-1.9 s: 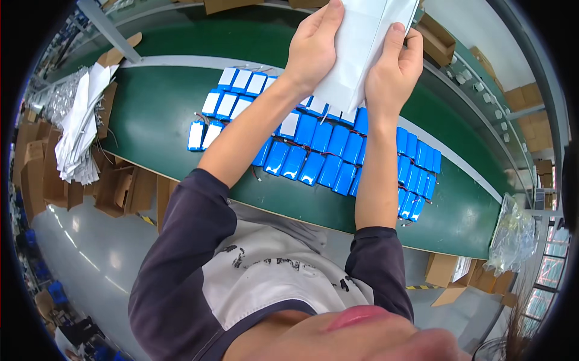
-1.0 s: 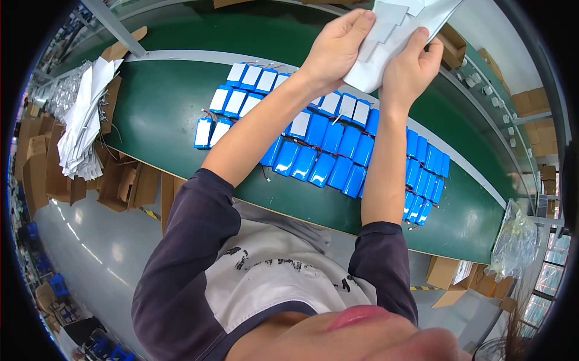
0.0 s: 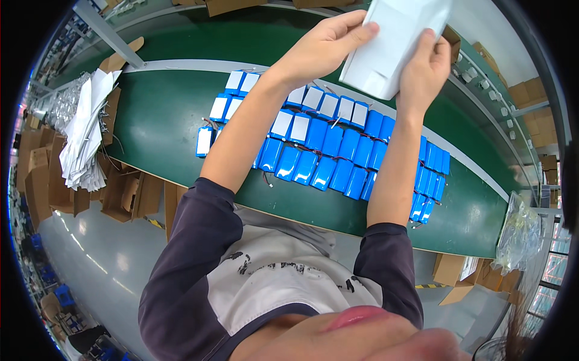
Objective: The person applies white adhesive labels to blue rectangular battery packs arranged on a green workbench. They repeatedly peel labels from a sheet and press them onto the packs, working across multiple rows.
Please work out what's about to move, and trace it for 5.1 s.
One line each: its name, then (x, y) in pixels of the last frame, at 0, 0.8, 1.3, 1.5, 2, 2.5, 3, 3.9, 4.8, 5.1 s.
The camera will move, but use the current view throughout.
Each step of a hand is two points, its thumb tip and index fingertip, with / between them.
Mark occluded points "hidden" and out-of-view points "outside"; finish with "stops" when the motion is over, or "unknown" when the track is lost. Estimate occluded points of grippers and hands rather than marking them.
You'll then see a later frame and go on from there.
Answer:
white label backing sheet: (394, 41) (342, 36) (249, 43) (179, 83) hidden hidden hidden hidden hidden hidden
white adhesive label: hidden hidden (369, 25) (315, 101) (280, 153) (251, 149) (268, 155) stops
white adhesive label: hidden hidden hidden hidden hidden (281, 129) (269, 154) hidden hidden hidden
white adhesive label: hidden hidden hidden hidden hidden hidden hidden (285, 162) (286, 164) (305, 168)
white adhesive label: hidden hidden (380, 70) (345, 122) (304, 165) (313, 151) (302, 161) (310, 172) (313, 172) (339, 169)
left hand: (378, 32)/(386, 27) (350, 17)/(362, 12) outside (178, 29)/(178, 32) (210, 104)/(211, 99) (272, 175)/(267, 163) (257, 170)/(257, 155) (278, 185)/(282, 165) (296, 188)/(302, 178) (307, 191)/(313, 175)
right hand: (424, 31)/(422, 31) (363, 28)/(366, 8) (399, 30)/(392, 25) (329, 91)/(329, 89) (283, 141)/(288, 138) (296, 119)/(299, 116) (281, 140)/(285, 137) (292, 152)/(292, 135) (310, 153)/(299, 140) (341, 152)/(332, 135)

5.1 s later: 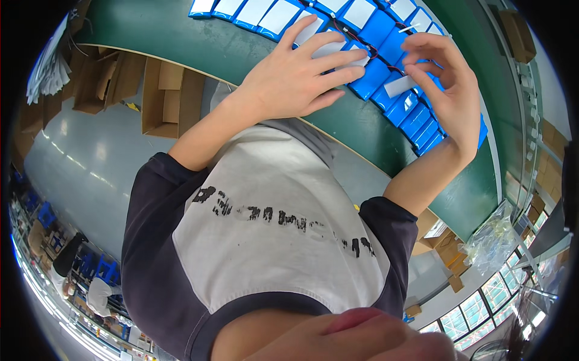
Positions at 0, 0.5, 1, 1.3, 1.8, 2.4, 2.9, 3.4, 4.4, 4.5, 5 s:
white adhesive label: (400, 86) (371, 82) stops
white adhesive label: hidden hidden hidden hidden hidden hidden hidden (408, 31) (378, 25) stops
left hand: (337, 91)/(355, 75) (335, 90)/(364, 87) outside unknown
right hand: (409, 67)/(407, 41) (371, 61)/(362, 42) (382, 54)/(385, 47) (398, 33)/(401, 29) unknown

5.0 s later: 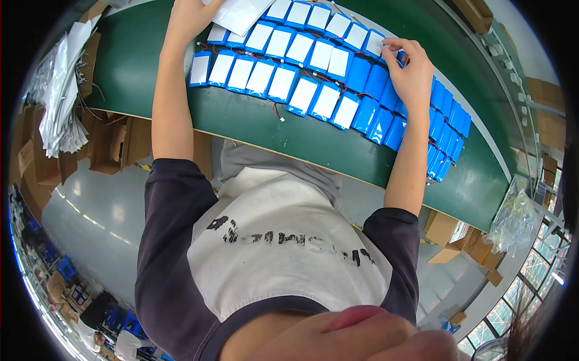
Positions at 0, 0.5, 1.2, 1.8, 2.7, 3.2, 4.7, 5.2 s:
white label backing sheet: (241, 13) outside outside (346, 0) (59, 89) (46, 77) hidden hidden
large white label sheet: hidden hidden hidden hidden hidden hidden (536, 69) outside
left hand: outside outside outside (345, 4)/outside (42, 95)/(44, 85) unknown
right hand: (386, 49)/(387, 44) (418, 40)/(422, 11) (355, 0)/outside (360, 1)/outside outside outside unknown

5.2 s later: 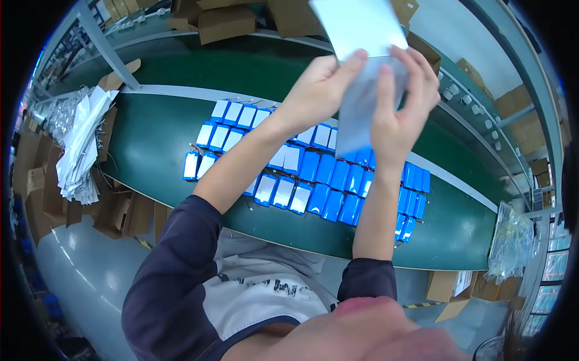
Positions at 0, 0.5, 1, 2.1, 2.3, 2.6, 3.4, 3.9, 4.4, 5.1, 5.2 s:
large white label sheet: (366, 63) (366, 85) (342, 115) (341, 104) (343, 104) (377, 113) (376, 97) (309, 94) (346, 66) (216, 87) (243, 121)
white adhesive label: hidden hidden hidden hidden hidden hidden hidden hidden hidden (406, 94) (364, 140)
left hand: (364, 66)/(371, 68) (350, 68)/(351, 48) (328, 47)/(351, 61) (336, 43)/(355, 50) (324, 31)/(340, 44) (368, 81)/(355, 88) (356, 64)/(362, 75) (294, 8)/(356, 22) (343, 46)/(339, 25) (221, 10)/(234, 7) (248, 78)/(255, 81)
right hand: (379, 74)/(399, 49) (385, 85)/(381, 78) (377, 72)/(352, 84) (373, 72)/(364, 87) (389, 72)/(375, 86) (440, 89)/(417, 92) (416, 76)/(404, 74) (339, 69)/(324, 73) (391, 69)/(375, 46) (416, 100)/(406, 99) (378, 135)/(374, 138)

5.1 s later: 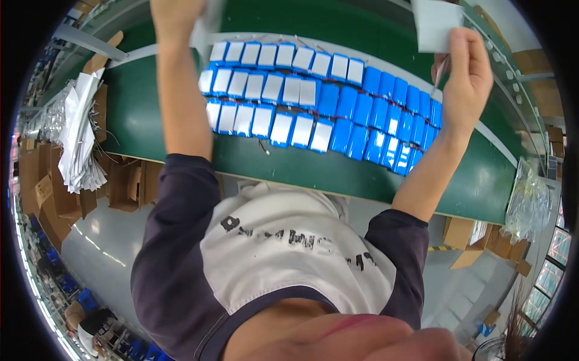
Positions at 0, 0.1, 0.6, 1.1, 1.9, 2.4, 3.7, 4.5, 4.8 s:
large white label sheet: (208, 25) (246, 56) (262, 131) (268, 131) (279, 137) (282, 136) stops
white adhesive label: (438, 25) (390, 72) (335, 101) (329, 100) hidden hidden hidden hidden hidden
white adhesive label: hidden hidden hidden (366, 94) (348, 104) stops
white adhesive label: hidden hidden hidden hidden hidden (381, 84) (394, 83) (375, 77) (376, 79)
left hand: outside (246, 8)/(255, 11) (305, 102)/(318, 95) (315, 104)/(327, 99) (324, 113)/(347, 107) (329, 109)/(345, 106) (330, 109)/(344, 104) (336, 113)/(345, 106) (336, 113)/(346, 107)
right hand: (450, 33)/(437, 30) (406, 67)/(401, 69) (341, 91)/(342, 94) (372, 83)/(373, 84) (353, 94)/(352, 88) (389, 71)/(387, 52) (404, 92)/(386, 61) (397, 88)/(372, 63) (389, 82)/(367, 70)

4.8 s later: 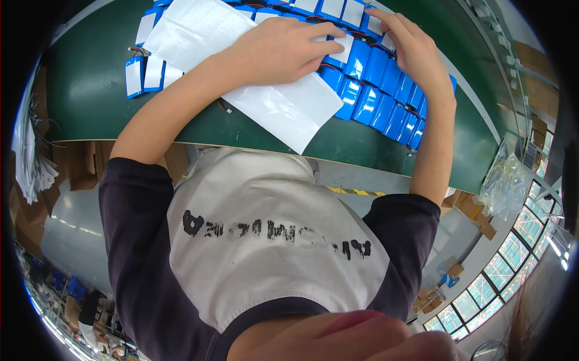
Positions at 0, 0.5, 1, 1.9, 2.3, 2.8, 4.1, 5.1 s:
large white label sheet: (252, 86) (248, 85) (235, 66) outside outside outside (179, 5) (179, 5)
white adhesive label: (375, 24) (388, 27) hidden hidden hidden hidden hidden hidden
bunch of white adhesive labels: hidden hidden hidden hidden hidden hidden (402, 71) (412, 89)
left hand: (319, 58)/(333, 52) (314, 53)/(332, 49) outside unknown
right hand: (391, 31)/(367, 12) (387, 34)/(391, 21) (332, 55)/outside unknown

